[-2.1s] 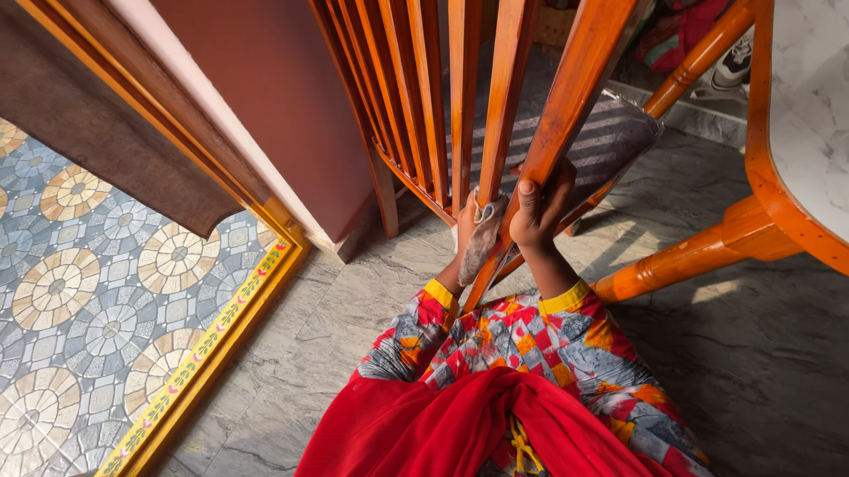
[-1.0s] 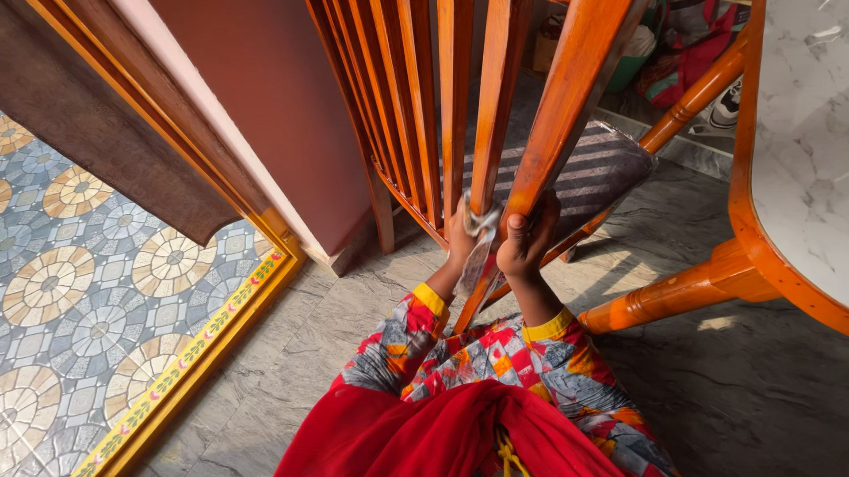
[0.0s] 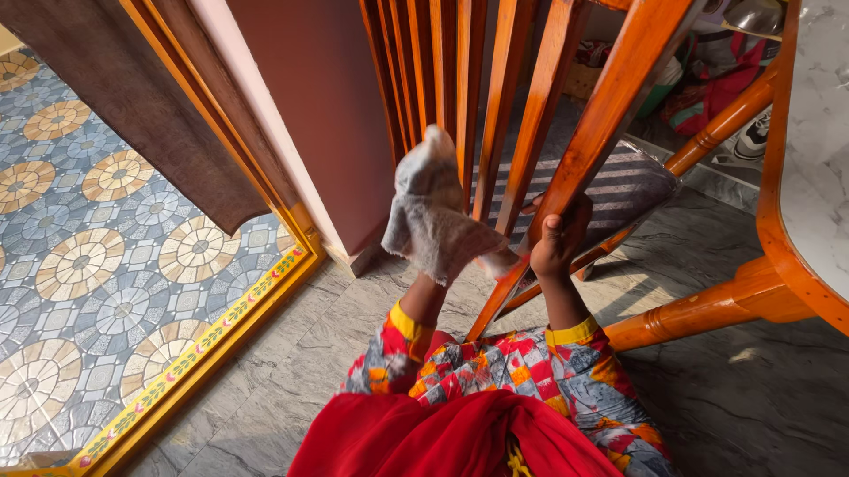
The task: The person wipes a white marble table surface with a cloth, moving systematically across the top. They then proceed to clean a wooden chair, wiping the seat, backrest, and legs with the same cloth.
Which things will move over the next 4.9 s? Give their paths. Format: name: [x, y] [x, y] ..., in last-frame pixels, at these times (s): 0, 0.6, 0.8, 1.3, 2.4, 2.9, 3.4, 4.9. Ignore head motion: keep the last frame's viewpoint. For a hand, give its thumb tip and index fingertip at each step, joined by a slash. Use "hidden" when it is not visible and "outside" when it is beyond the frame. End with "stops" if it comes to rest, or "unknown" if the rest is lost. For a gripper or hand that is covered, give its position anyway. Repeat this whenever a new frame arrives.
grey-white cleaning cloth: [435, 212] [509, 76] [512, 72] [482, 196] [500, 83] [491, 126] [482, 209] [490, 162]
wooden slat-back chair: [517, 133] [536, 146] [537, 144] [518, 131] [534, 144] [530, 144] [523, 139] [522, 149]
left hand: [472, 209]/[459, 179] [544, 14]/outside [547, 15]/outside [507, 166]/[498, 147] [529, 42]/[510, 0] [517, 81]/[493, 38] [511, 175]/[497, 158] [507, 127]/[496, 96]
right hand: [552, 221]/[560, 190] [547, 187]/[559, 172] [547, 188]/[562, 169] [546, 187]/[561, 171] [547, 187]/[568, 164] stops

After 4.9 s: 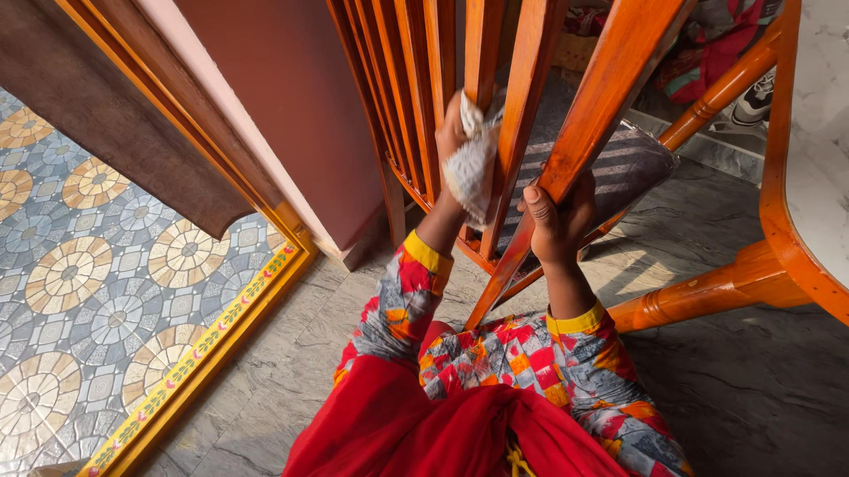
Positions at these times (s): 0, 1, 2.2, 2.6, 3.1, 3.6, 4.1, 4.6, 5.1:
grey-white cleaning cloth: [472, 159] [463, 257] [432, 57] [433, 83] [441, 192] [436, 191] [440, 61] [429, 130] [481, 154]
wooden slat-back chair: [507, 139] [496, 145] [504, 131] [510, 136] [504, 137] [502, 120] [518, 117] [512, 121] [547, 131]
left hand: [488, 121]/[474, 87] [466, 252]/[452, 228] outside [461, 43]/[466, 41] [457, 183]/[461, 174] [461, 180]/[457, 175] [482, 23]/[483, 32] [461, 103]/[460, 100] [517, 140]/[510, 129]
right hand: [533, 190]/[552, 166] [532, 189]/[550, 165] [552, 178]/[546, 161] [547, 184]/[543, 163] [549, 182]/[544, 165] [440, 243]/[450, 216] [456, 179]/[483, 143] [441, 182]/[472, 153] [494, 219]/[529, 182]

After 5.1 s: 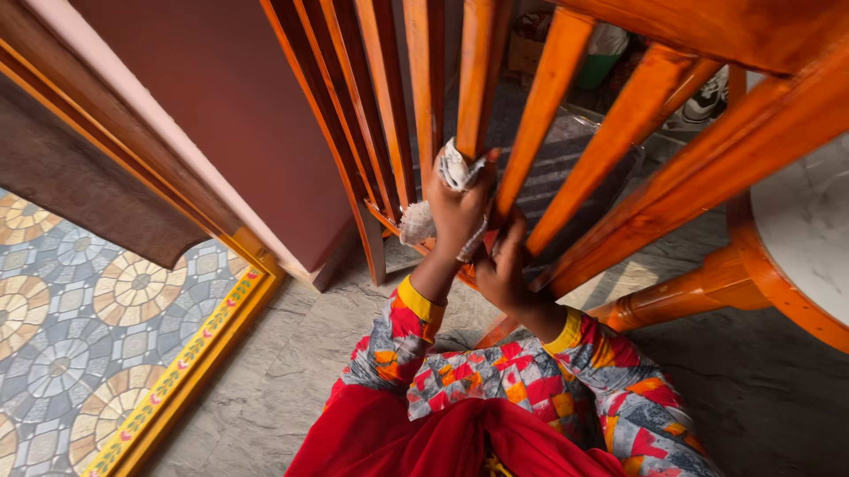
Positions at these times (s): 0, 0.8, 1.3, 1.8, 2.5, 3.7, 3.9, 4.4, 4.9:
grey-white cleaning cloth: [455, 179] [582, 94] [564, 92] [556, 89] [547, 133] [504, 247] [521, 206] [600, 59] [600, 75]
wooden slat-back chair: [517, 146] [554, 177] [523, 145] [531, 141] [531, 137] [521, 139] [523, 135] [504, 127] [505, 130]
left hand: [492, 163]/[483, 151] [620, 102]/[602, 59] [609, 83]/[599, 60] [607, 72]/[588, 49] [594, 113]/[557, 90] [527, 250]/[519, 232] [551, 209]/[536, 182] [633, 78]/[612, 16] [625, 83]/[631, 35]
right hand: [471, 240]/[505, 202] [549, 242]/[548, 238] [529, 229]/[558, 212] [542, 226]/[566, 205] [542, 232]/[571, 208] [566, 236]/[560, 224] [570, 236]/[565, 224] [563, 242]/[561, 218] [562, 241]/[558, 222]

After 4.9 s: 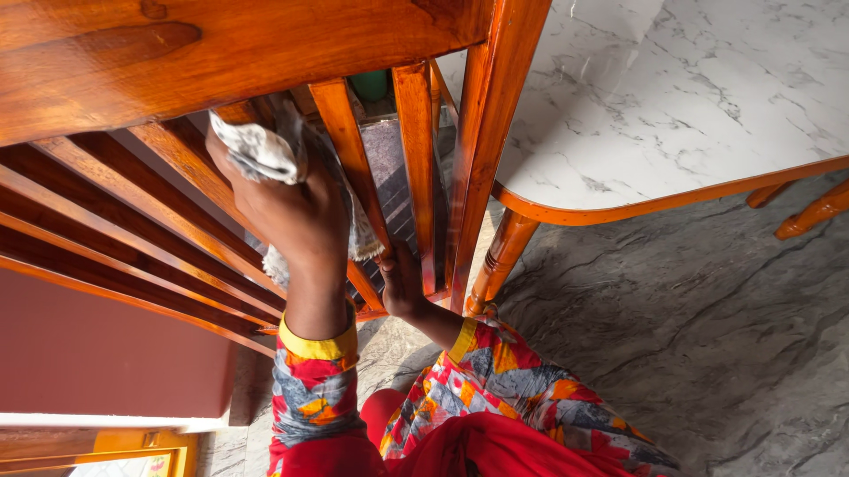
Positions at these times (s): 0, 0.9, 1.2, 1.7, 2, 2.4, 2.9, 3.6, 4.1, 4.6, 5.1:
grey-white cleaning cloth: [263, 152] [353, 278] [367, 301] [309, 225] [266, 171] [295, 211] [363, 298] [302, 213] [274, 154] [343, 262] [372, 301]
left hand: [293, 145]/[256, 114] [370, 263]/[341, 252] [386, 291]/[359, 282] [337, 213]/[300, 189] [297, 139]/[277, 141] [318, 187]/[293, 175] [383, 286]/[361, 281] [327, 214]/[281, 175] [295, 148]/[231, 117] [358, 243]/[326, 233] [388, 290]/[360, 282]
right hand: [385, 261]/[378, 245] [397, 262]/[379, 244] [394, 261]/[374, 252] [390, 262]/[375, 249] [389, 261]/[375, 255] [387, 263]/[375, 252] [388, 265]/[376, 243] [392, 260]/[374, 237] [394, 264]/[374, 242] [396, 268]/[378, 239] [391, 279]/[371, 247]

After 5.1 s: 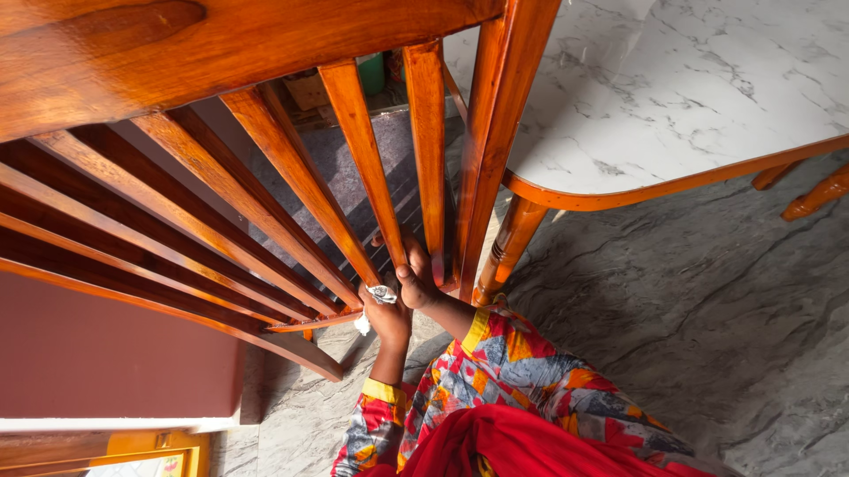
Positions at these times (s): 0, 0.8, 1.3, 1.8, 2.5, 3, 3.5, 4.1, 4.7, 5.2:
grey-white cleaning cloth: [381, 294] [300, 188] [341, 244] [376, 292] [309, 193] [324, 212] [380, 299] [158, 318] [171, 342] [160, 397]
wooden slat-back chair: [299, 192] [298, 178] [298, 178] [301, 180] [296, 192] [308, 187] [326, 192] [338, 198] [333, 211] [321, 226]
left hand: [396, 283]/[368, 275] [329, 178]/[279, 151] [357, 228]/[333, 214] [394, 282]/[370, 273] [336, 200]/[284, 160] [341, 214]/[307, 175] [394, 287]/[377, 274] [162, 309]/[103, 300] [110, 287]/[148, 296] [92, 353]/[135, 352]
right hand: [402, 271]/[380, 238] [406, 265]/[384, 230] [409, 258]/[384, 233] [408, 260]/[381, 238] [408, 259]/[393, 233] [411, 257]/[393, 232] [407, 256]/[386, 243] [413, 250]/[398, 247] [414, 252]/[397, 249] [417, 258]/[393, 262]

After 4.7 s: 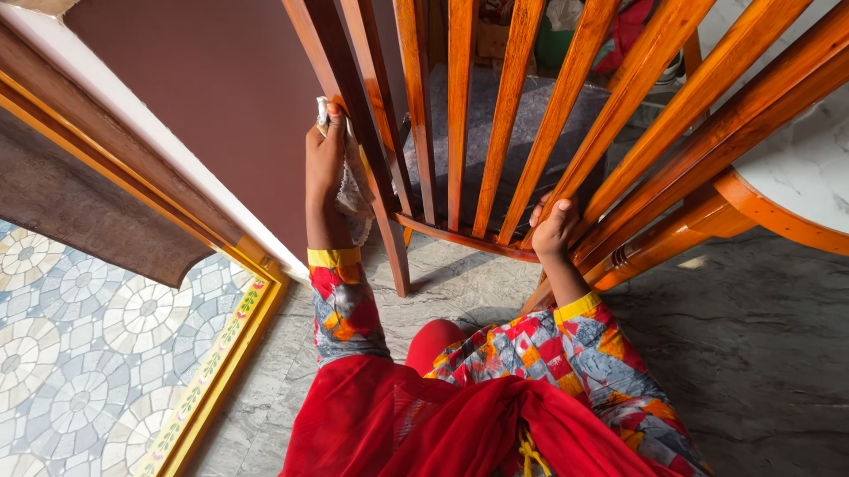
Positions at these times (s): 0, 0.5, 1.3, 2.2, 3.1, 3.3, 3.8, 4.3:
grey-white cleaning cloth: [345, 179] [330, 211] [405, 285] [394, 288] [383, 48] [369, 51] [392, 125] [408, 222]
wooden slat-back chair: [524, 133] [504, 142] [497, 164] [497, 164] [510, 142] [506, 138] [502, 142] [493, 156]
left hand: [332, 112]/[346, 135] [311, 150]/[328, 169] [409, 265]/[406, 230] [359, 278]/[355, 253] [408, 25]/[380, 28] [394, 21]/[370, 26] [407, 120]/[389, 119] [418, 218]/[408, 213]
right hand: [570, 204]/[548, 198] [567, 212]/[536, 209] [525, 245]/[558, 212] [499, 241]/[502, 238] [467, 194]/[478, 171] [461, 192]/[479, 165] [471, 202]/[475, 165] [478, 210]/[471, 175]

